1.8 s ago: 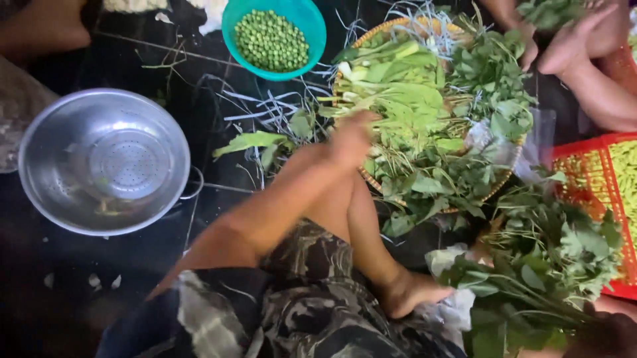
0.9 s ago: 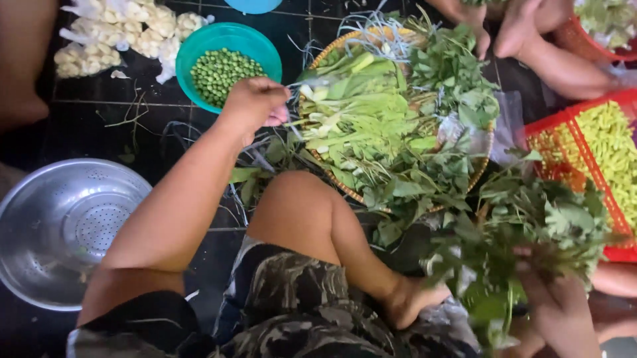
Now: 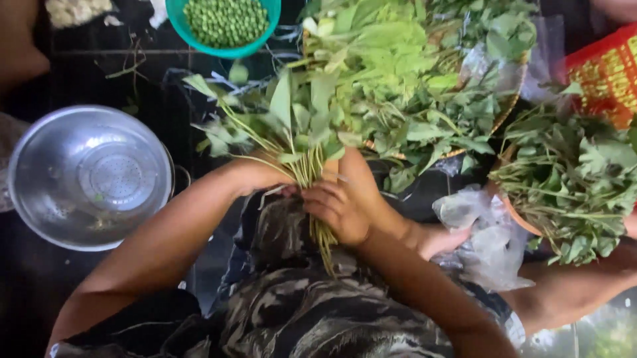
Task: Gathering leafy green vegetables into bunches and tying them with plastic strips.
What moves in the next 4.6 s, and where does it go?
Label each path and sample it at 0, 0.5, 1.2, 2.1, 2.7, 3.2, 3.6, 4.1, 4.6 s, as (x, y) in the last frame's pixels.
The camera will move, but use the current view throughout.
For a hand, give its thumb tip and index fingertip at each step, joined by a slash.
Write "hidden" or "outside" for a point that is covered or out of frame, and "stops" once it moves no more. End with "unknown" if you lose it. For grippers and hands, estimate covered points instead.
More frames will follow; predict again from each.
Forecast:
bunch of leafy greens: (297, 144) (298, 134) (299, 130) (310, 136) (312, 134) (315, 137) (314, 144) (316, 141) (316, 137)
pale blue plastic strip: (336, 177) (326, 160) (348, 159) (316, 148) (330, 172) (309, 167) (312, 180) (301, 161) (328, 169)
left hand: (301, 182)/(299, 176) (278, 182)/(287, 164) (324, 164)/(329, 163) (325, 167)/(327, 162) (328, 170)/(326, 175) (325, 173)/(328, 172) (328, 182)/(326, 182) (327, 181)/(326, 180) (330, 173)/(320, 172)
right hand: (313, 215)/(303, 205) (311, 197)/(302, 188) (350, 208)/(326, 194) (333, 169)/(334, 163) (323, 173)/(331, 168) (328, 176)/(330, 168) (332, 182)/(335, 181) (344, 176)/(347, 177) (334, 171)/(332, 164)

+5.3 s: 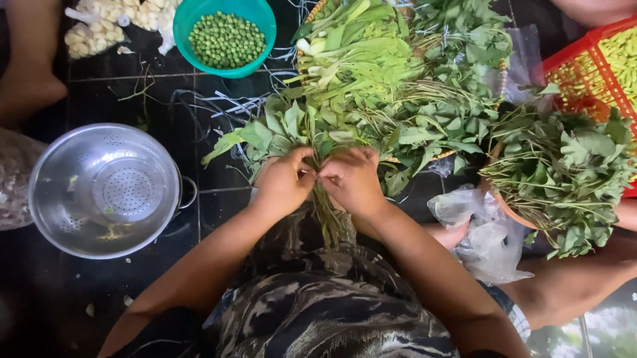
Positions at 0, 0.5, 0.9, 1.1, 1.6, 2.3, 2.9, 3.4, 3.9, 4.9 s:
bunch of leafy greens: (304, 142) (303, 141) (304, 141) (303, 142) (304, 141) (416, 64) (450, 23) stops
pale blue plastic strip: (317, 175) (317, 177) (317, 177) (317, 175) (320, 178) (419, 97) (438, 26) stops
bunch of leafy greens: hidden hidden hidden hidden hidden hidden (441, 93) (447, 70) (523, 125) (446, 101)
left hand: (315, 177)/(312, 154) (313, 176)/(311, 151) (311, 178)/(316, 145) (313, 177)/(316, 142) (302, 178)/(310, 146) (307, 162)/(301, 142) (311, 151)/(313, 141) (308, 141)/(311, 135) (306, 138)/(307, 129) (254, 83)/(250, 80)
right hand: (323, 174)/(321, 175) (321, 172)/(324, 173) (324, 173)/(319, 176) (324, 171)/(321, 174) (331, 184)/(328, 184) (395, 112)/(401, 118) (422, 102)/(418, 79) (444, 62)/(444, 58) (589, 74)/(582, 79) (510, 57)/(511, 50)

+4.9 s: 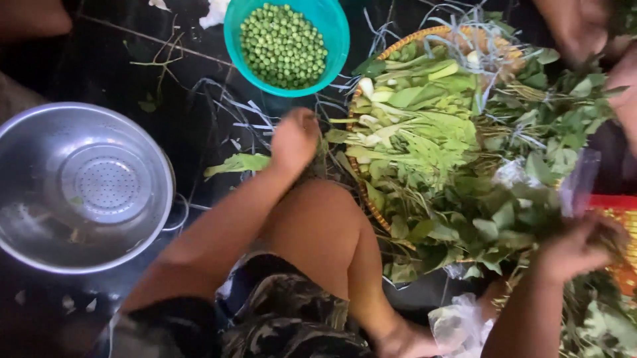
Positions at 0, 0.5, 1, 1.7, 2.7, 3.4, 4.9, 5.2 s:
bunch of leafy greens: (503, 221) (480, 285) (430, 203) (342, 218) (350, 216) (351, 216) (360, 224) (358, 233)
pale blue plastic strip: hidden (348, 111) (366, 256) (309, 270) (380, 236) (367, 229) (353, 243) (348, 254)
left hand: (314, 128)/(311, 123) (334, 127)/(334, 131) (357, 252)/(355, 243) (284, 285)/(296, 271) (359, 247)/(359, 245) (358, 250)/(356, 249) (354, 254)/(357, 251) (356, 259)/(357, 265)
right hand: (592, 218)/(597, 213) (527, 295)/(527, 288) (446, 269)/(446, 279) (329, 281)/(321, 269) (355, 274)/(365, 262) (368, 266)/(371, 258) (365, 264)/(369, 262) (385, 268)/(387, 268)

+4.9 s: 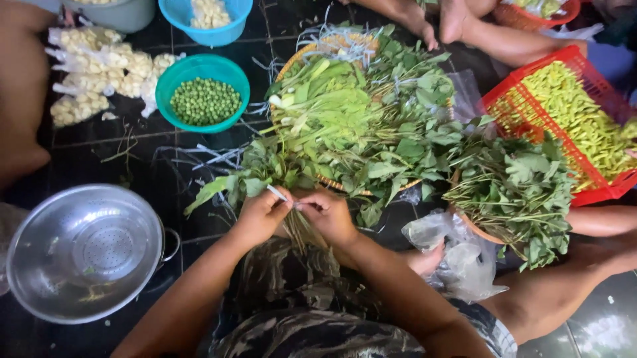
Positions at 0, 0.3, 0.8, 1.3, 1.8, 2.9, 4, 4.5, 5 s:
bunch of leafy greens: (279, 179) (272, 183) (267, 178) (270, 181) (273, 178) (273, 176) (424, 53) (381, 70) (381, 70)
pale blue plastic strip: (282, 196) (281, 204) (296, 206) (283, 201) (272, 197) (297, 208) hidden (394, 82) (394, 82)
bunch of leafy greens: hidden hidden hidden hidden hidden hidden hidden (400, 135) (455, 119)
left hand: (290, 207)/(290, 203) (287, 205)/(288, 207) (286, 208)/(285, 203) (290, 211)/(291, 210) (284, 206)/(281, 202) (276, 205)/(277, 209) (286, 192)/(285, 182) (286, 187)/(290, 183) (282, 173)/(286, 167)
right hand: (297, 207)/(298, 203) (312, 201)/(314, 201) (310, 210)/(312, 213) (294, 207)/(290, 200) (291, 209)/(289, 205) (312, 207)/(306, 204) (419, 77)/(421, 76) (370, 134)/(375, 122) (478, 100)/(481, 94)

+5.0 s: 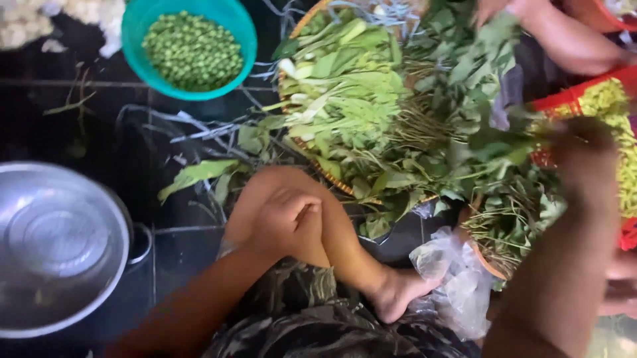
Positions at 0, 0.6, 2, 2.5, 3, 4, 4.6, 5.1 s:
bunch of leafy greens: (513, 147) (423, 144) (418, 179) (503, 261) (472, 248) (434, 266) (441, 277) (444, 265)
left hand: (319, 207)/(325, 200) (315, 207)/(314, 205) (353, 221)/(349, 198) (436, 250)/(448, 208) (398, 240)/(396, 207) (273, 136)/(265, 134) (327, 143)/(326, 150) (198, 121)/(197, 123)
right hand: (550, 135)/(554, 127) (417, 127)/(431, 124) (452, 162)/(450, 161) (596, 269)/(606, 261) (554, 248)/(561, 230) (463, 279)/(458, 269) (518, 171)/(492, 152) (478, 281)/(479, 269)

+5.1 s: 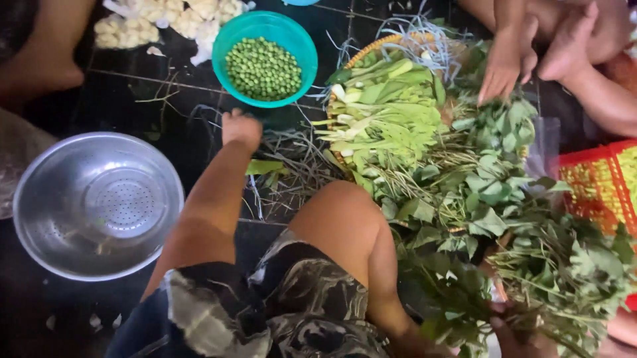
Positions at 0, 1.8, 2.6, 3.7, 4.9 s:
bunch of leafy greens: (463, 303) (348, 226) stops
pale blue plastic strip: hidden (365, 253) (356, 246) (357, 233) (340, 212)
left hand: (254, 127)/(252, 130) (337, 256)/(361, 245) (350, 251)/(350, 247) (349, 246)/(350, 241) (342, 245)/(339, 245)
right hand: (499, 325)/(500, 312) (371, 264)/(379, 245) (368, 243)/(363, 248) (344, 240)/(353, 240) (367, 253)/(366, 256)

